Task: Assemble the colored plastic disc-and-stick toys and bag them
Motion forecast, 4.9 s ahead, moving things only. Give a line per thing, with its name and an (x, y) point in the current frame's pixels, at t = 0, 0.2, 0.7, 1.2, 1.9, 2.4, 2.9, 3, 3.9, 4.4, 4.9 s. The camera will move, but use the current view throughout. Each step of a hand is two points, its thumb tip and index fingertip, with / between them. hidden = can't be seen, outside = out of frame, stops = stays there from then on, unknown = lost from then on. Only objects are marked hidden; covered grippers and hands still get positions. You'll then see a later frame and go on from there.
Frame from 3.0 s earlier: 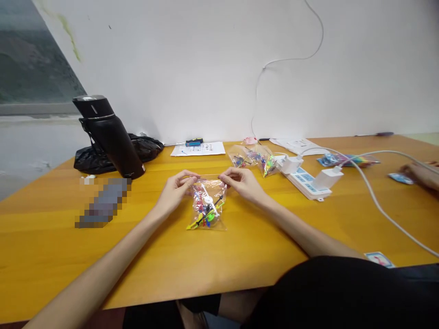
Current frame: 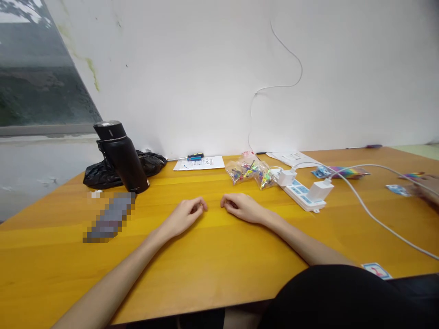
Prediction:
clear bag of colorful toys: (251, 166) (251, 166) (251, 166) (251, 166) (251, 166) (244, 167) (233, 167) (225, 169) (173, 170) (175, 170) (170, 172)
clear bag of colorful toys: (265, 176) (265, 176) (265, 176) (265, 176) (265, 176) (265, 176) (265, 176) (265, 176) (259, 174) (260, 176) (246, 188)
left hand: (203, 207)/(206, 211) (204, 210)/(209, 212) (204, 210)/(208, 212) (204, 209)/(208, 212) (229, 177)/(224, 180) (249, 174)/(236, 165) (227, 170)/(217, 164) (220, 166)/(213, 164) (174, 170)/(165, 165) (177, 169)/(170, 160) (196, 192)/(200, 187)
right hand: (227, 207)/(223, 208) (228, 205)/(223, 207) (227, 205)/(223, 207) (227, 205)/(223, 207) (258, 161)/(260, 160) (249, 166)/(253, 166) (236, 167)/(237, 165) (232, 169)/(233, 165) (263, 165)/(266, 162) (260, 172)/(265, 171) (241, 180)/(243, 173)

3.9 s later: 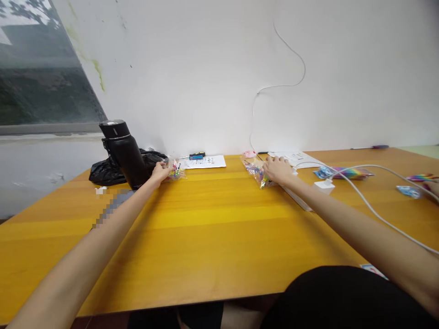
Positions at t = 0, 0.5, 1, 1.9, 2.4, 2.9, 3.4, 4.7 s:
clear bag of colorful toys: (259, 173) (260, 175) (246, 186) (200, 174) (194, 170) stops
clear bag of colorful toys: (250, 164) (250, 164) (250, 164) (250, 164) (250, 164) (251, 165) (194, 161) (186, 166)
left hand: (176, 168)/(167, 164) (178, 167)/(172, 159) (196, 190)/(201, 185) (191, 185)/(185, 177) (186, 186)/(186, 181) (189, 187)/(191, 184) (191, 188)/(192, 184) (200, 199)/(205, 202)
right hand: (264, 164)/(267, 162) (261, 172)/(265, 171) (242, 179)/(244, 172) (201, 173)/(202, 173) (199, 164)/(201, 168) (245, 164)/(251, 160) (196, 162)/(200, 153) (235, 201)/(230, 204)

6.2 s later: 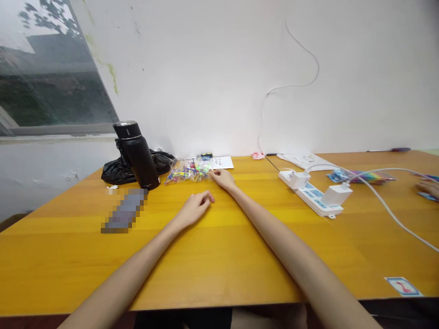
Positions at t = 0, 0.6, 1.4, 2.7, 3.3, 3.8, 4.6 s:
clear bag of colorful toys: (204, 172) (224, 177) (211, 186) (198, 179) (208, 188) (210, 188) (207, 184)
black plastic stick: hidden hidden hidden hidden (197, 184) (209, 187) (224, 187)
left hand: (209, 201)/(213, 203) (211, 191)/(209, 189) (199, 181)/(200, 180) (187, 175)/(188, 170) (207, 194)/(204, 171) (207, 194)/(195, 167) (201, 190)/(192, 163)
right hand: (211, 173)/(213, 175) (227, 187)/(228, 188) (232, 190)/(227, 189) (233, 191)/(227, 188) (228, 192)/(222, 188) (227, 195)/(220, 191) (237, 184)/(234, 183)

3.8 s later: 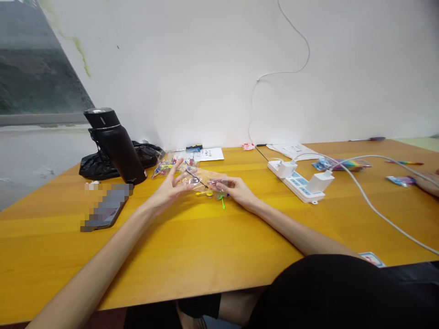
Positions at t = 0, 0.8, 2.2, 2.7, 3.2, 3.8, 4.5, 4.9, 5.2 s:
clear bag of colorful toys: (197, 179) (194, 175) (179, 180) (167, 179) stops
black plastic stick: (197, 178) (214, 178) (222, 187) (224, 186) (214, 179) (208, 188) (212, 198) stops
black plastic disc: hidden (217, 178) (224, 186) (227, 185) (216, 179) (207, 189) (208, 199) stops
left hand: (194, 185)/(182, 157) (188, 181)/(179, 154) (188, 190)/(193, 178) (180, 186)/(182, 174) (204, 191)/(206, 173) (210, 195)/(212, 194) (209, 206)/(210, 208) stops
right hand: (216, 185)/(209, 182) (226, 174)/(223, 173) (229, 182)/(222, 185) (230, 178)/(225, 179) (221, 176)/(219, 174) (212, 200)/(204, 183) (212, 199)/(212, 198) stops

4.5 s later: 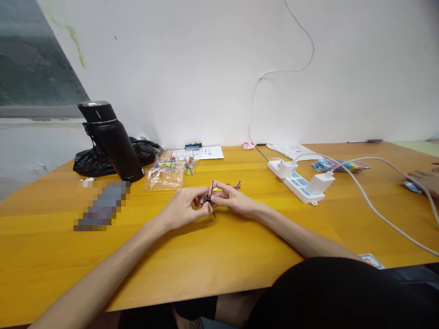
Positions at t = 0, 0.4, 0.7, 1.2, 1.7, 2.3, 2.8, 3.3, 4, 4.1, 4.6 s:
black plastic stick: (212, 198) (213, 200) (213, 200) (218, 181) (219, 181) (226, 174) (216, 174) (214, 178) stops
black plastic disc: (209, 198) (208, 200) (208, 200) (198, 185) (204, 190) (200, 184) (203, 185) (203, 185) (204, 185) (205, 186) (220, 181)
left hand: (209, 206)/(210, 209) (210, 207)/(211, 210) (210, 207)/(212, 209) (201, 188)/(201, 193) (208, 193)/(213, 189) (204, 187)/(207, 186) (205, 187)/(208, 187) (205, 188)/(209, 188) (207, 189)/(207, 192) (208, 191)/(209, 191) (205, 188)/(210, 191)
right hand: (213, 199)/(212, 197) (213, 201)/(212, 199) (213, 200)/(212, 199) (218, 180)/(217, 181) (221, 183)/(220, 183) (232, 176)/(229, 176) (224, 176)/(217, 179) (225, 176)/(217, 179) (214, 193)/(205, 184) (212, 197)/(202, 184) (219, 185)/(217, 179)

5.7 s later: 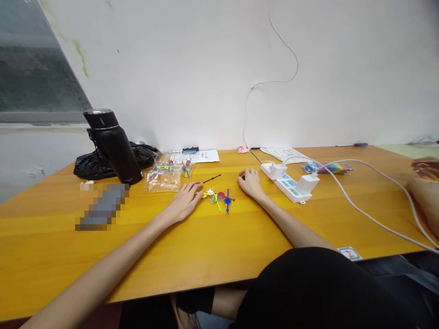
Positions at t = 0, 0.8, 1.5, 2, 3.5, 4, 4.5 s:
blue plastic stick: (228, 201) (228, 201) (219, 186) (209, 180) (210, 180) (211, 181) (208, 175)
blue plastic disc: (228, 201) (228, 201) (219, 186) (207, 179) (203, 185) hidden hidden
left hand: (203, 193)/(206, 188) (206, 187)/(206, 183) (212, 189)/(214, 179) (208, 183)/(209, 179) (206, 187)/(207, 189) (204, 179)/(201, 185) unknown
right hand: (241, 177)/(240, 175) (223, 187)/(220, 192) (225, 183)/(223, 181) (215, 184)/(209, 176) (214, 185)/(208, 185) (217, 180)/(212, 179) (222, 174)/(221, 180)

